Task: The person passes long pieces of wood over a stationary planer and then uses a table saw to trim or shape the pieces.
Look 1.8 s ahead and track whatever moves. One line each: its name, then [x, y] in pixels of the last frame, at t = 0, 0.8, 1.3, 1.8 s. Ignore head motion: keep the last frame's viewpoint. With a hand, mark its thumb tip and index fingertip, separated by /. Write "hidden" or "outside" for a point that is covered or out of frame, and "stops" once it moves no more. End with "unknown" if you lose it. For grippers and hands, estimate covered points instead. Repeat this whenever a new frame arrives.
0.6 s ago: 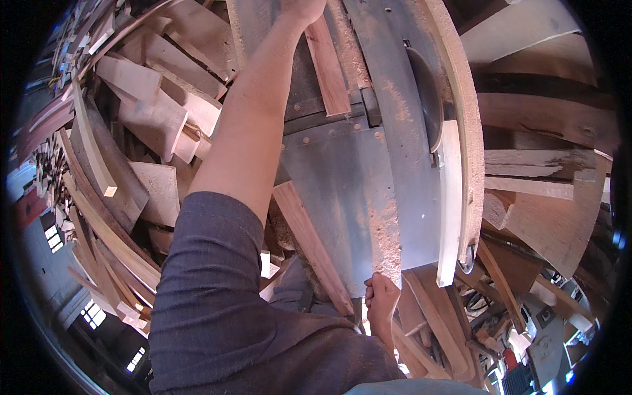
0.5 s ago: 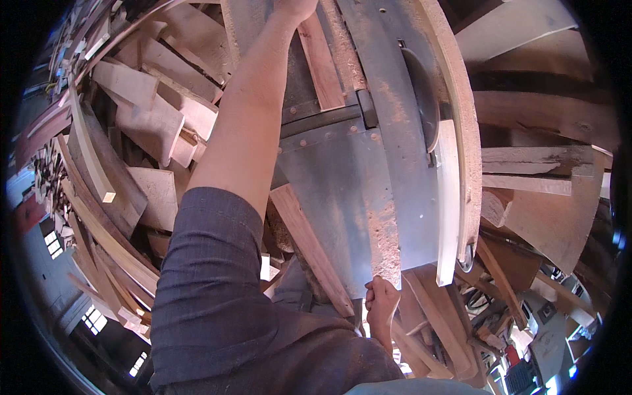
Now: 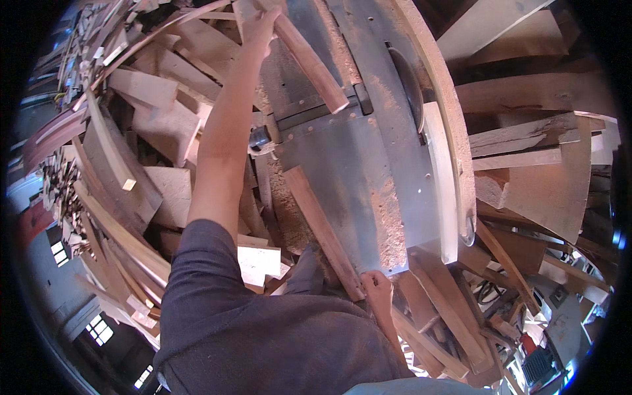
reddish-brown wooden batten: [309, 61] [309, 232] [352, 233] [344, 235]
left hand: [273, 10]/[274, 12] [294, 224]/[301, 216] [351, 222]/[348, 215] [348, 232]/[334, 227]
right hand: [362, 276]/[363, 277] [358, 275]/[357, 273] [407, 259]/[403, 256] [441, 227]/[451, 221]

